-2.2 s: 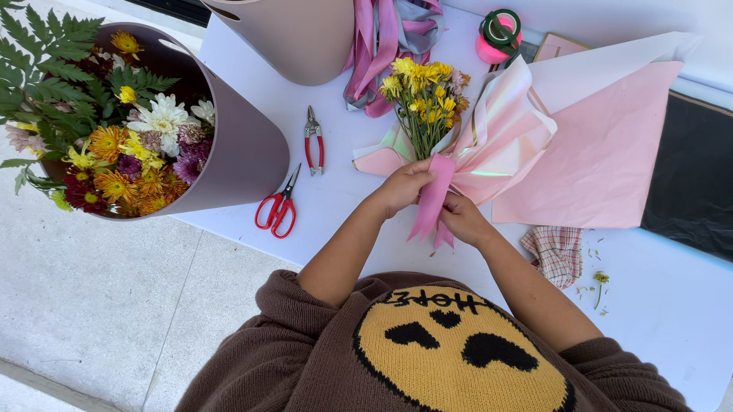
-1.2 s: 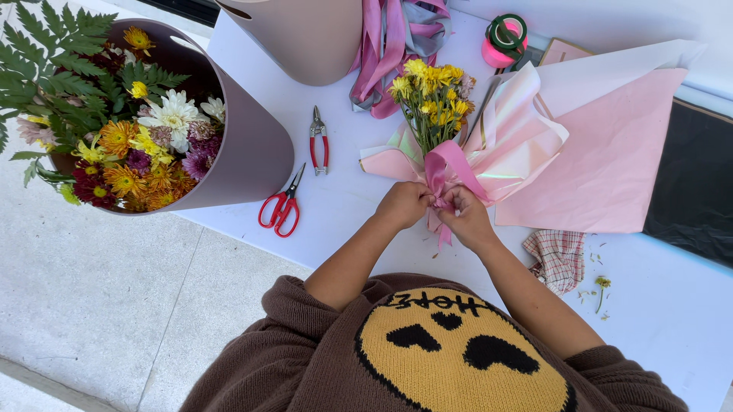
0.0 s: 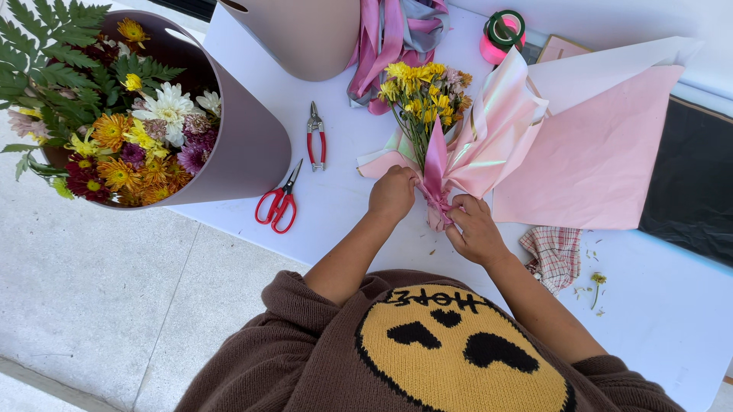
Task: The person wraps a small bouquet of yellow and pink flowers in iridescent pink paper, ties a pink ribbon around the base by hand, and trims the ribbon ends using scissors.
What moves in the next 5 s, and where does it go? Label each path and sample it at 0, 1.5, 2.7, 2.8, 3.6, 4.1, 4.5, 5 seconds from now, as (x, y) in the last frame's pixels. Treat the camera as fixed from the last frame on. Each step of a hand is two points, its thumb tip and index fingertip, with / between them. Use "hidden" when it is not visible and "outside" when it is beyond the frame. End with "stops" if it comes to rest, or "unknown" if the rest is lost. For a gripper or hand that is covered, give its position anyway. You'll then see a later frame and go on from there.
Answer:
left hand: (415, 181)/(414, 182) (411, 180)/(407, 182) (434, 203)/(423, 201) (431, 204)/(424, 198) (415, 182)/(422, 167) (425, 200)/(443, 186) (414, 214)/(415, 215) (423, 194)/(427, 191)
right hand: (449, 222)/(449, 219) (430, 242)/(436, 242) (441, 216)/(438, 206) (440, 217)/(438, 206) (452, 215)/(452, 216) (449, 207)/(443, 192) (465, 185)/(468, 183) (460, 184)/(465, 175)

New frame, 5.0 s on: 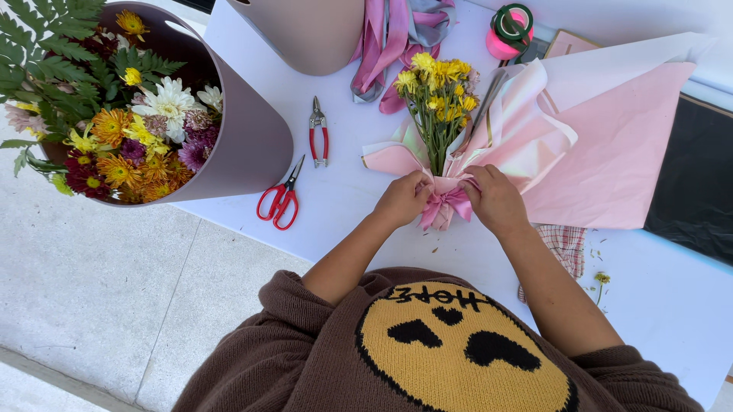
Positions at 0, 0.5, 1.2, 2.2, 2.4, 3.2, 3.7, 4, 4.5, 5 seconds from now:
flower bouquet in iridescent pink paper: (462, 135) (461, 132) (456, 134) (456, 134) (456, 132) (457, 133) (454, 132) (450, 130) stops
left hand: (426, 191)/(430, 188) (427, 191)/(443, 166) (414, 205)/(405, 182) (400, 223)/(392, 213) (430, 200)/(421, 196) (428, 202)/(428, 211) (419, 201)/(419, 209) (412, 199)/(411, 206) (319, 184)/(312, 182) (299, 215)/(275, 195)
right hand: (464, 182)/(469, 172) (449, 185)/(457, 165) (451, 199)/(445, 185) (456, 197)/(452, 181) (456, 195)/(461, 178) (468, 184)/(475, 183) (467, 182)/(475, 182) (463, 181)/(474, 182) (379, 206)/(383, 205) (314, 222)/(314, 218)

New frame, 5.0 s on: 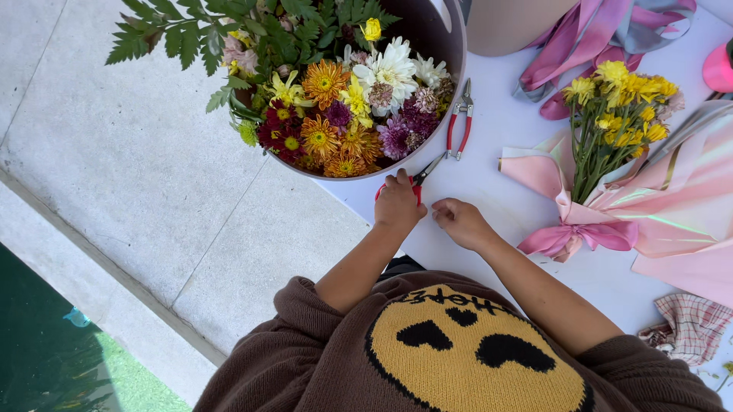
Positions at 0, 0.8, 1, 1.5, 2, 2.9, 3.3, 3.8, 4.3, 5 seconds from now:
flower bouquet in iridescent pink paper: (624, 166) (624, 166) (624, 166) (624, 166) (624, 166) (624, 166) (624, 166) (624, 166) (624, 166) (572, 167)
red loop-handled scissors: (415, 183) (597, 269) (593, 283) (592, 297) (562, 302) (556, 288) (556, 287) (554, 288) (554, 282) (556, 288)
left hand: (420, 204)/(400, 176) (530, 285)/(520, 276) (552, 257)/(533, 239) (556, 251)/(548, 250) (542, 252)/(537, 254) (542, 255)/(540, 257) (543, 255)/(540, 258) (543, 249)/(541, 251) stops
right hand: (437, 217)/(435, 211) (588, 301)/(593, 273) (582, 306)/(585, 286) (611, 307)/(576, 308) (575, 305)/(552, 319) (554, 291)/(549, 310) (556, 292)/(551, 311) (563, 287)/(544, 305) (560, 281)/(544, 300) (562, 287)/(543, 304)

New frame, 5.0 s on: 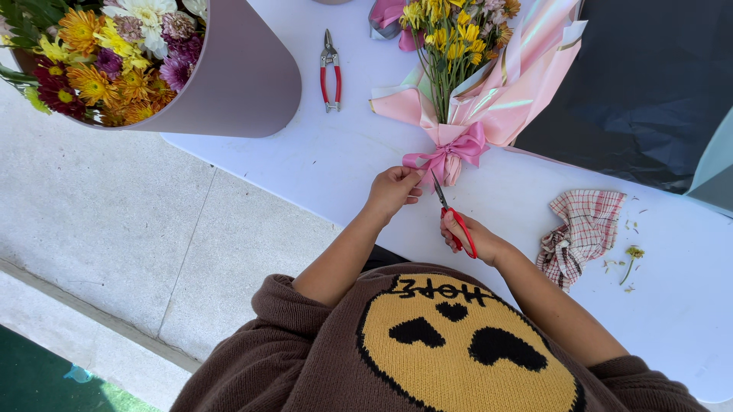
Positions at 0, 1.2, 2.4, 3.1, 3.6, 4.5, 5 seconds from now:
flower bouquet in iridescent pink paper: (429, 92) (461, 54) (492, 68) (495, 75) stops
pink satin ribbon: (444, 152) (470, 146) (490, 143) stops
red loop-handled scissors: (449, 213) (467, 210) (480, 227) (470, 215) (469, 209) stops
left hand: (421, 174)/(421, 178) (458, 165)/(456, 161) (482, 171)/(479, 167) (472, 175)/(470, 172) stops
right hand: (443, 207)/(439, 232) (468, 203)/(450, 225) (479, 226)/(451, 239) (469, 213)/(439, 221) (469, 205)/(440, 217) (463, 202)/(440, 217) (469, 199)/(440, 212)

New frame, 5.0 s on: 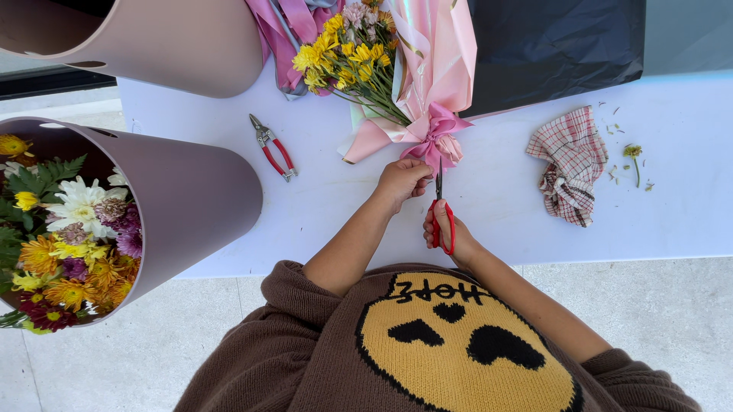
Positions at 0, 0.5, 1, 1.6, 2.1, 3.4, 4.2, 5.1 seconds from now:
flower bouquet in iridescent pink paper: (401, 82) (401, 81) (401, 81) (401, 79) (401, 74) outside outside outside
pink satin ribbon: (434, 138) (433, 138) (432, 137) (433, 137) (434, 141) (444, 144) (472, 140) (490, 146)
red loop-handled scissors: (441, 206) (439, 196) (440, 197) (493, 200) (509, 187) (510, 230) stops
left hand: (430, 173)/(429, 170) (432, 173)/(429, 170) (428, 172)/(426, 170) (434, 164)/(431, 170) (428, 178)/(405, 181) (403, 160)/(398, 129) (407, 139)/(403, 127) (447, 154)/(436, 97)
right hand: (443, 197)/(425, 220) (439, 189)/(425, 212) (444, 191)/(425, 213) (473, 210)/(489, 207) (500, 199)/(524, 193) (432, 161)/(432, 148) (449, 118)/(439, 119) (465, 134)/(453, 137)

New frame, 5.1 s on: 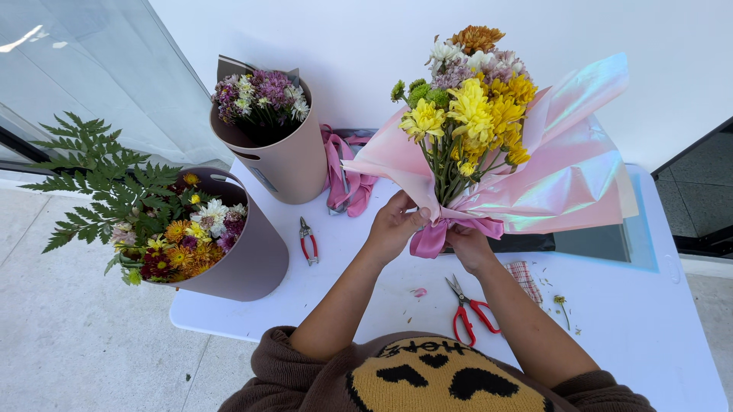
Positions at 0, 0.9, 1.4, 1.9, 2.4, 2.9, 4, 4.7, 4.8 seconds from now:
flower bouquet in iridescent pink paper: (487, 147) (441, 134) (413, 137) (403, 138) (424, 138) (433, 138) (443, 135) (446, 161) (453, 178)
pink satin ribbon: (449, 228) (435, 232) (409, 236) (412, 241) (416, 245) (425, 248) (432, 233) hidden hidden
left hand: (426, 207)/(424, 192) (435, 220)/(434, 205) (419, 218)/(414, 197) (421, 217)/(412, 202) (425, 219)/(417, 203) (430, 221)/(425, 209) (424, 220)/(427, 216) (432, 220)/(434, 213) (434, 218)/(435, 211)
right hand: (440, 232)/(433, 231) (429, 229)/(427, 231) (432, 197)/(426, 178) (429, 193)/(436, 186) (418, 198)/(423, 191) (434, 188)/(434, 187) (466, 178)/(468, 176) (473, 177)/(473, 167) (483, 191)/(481, 182)

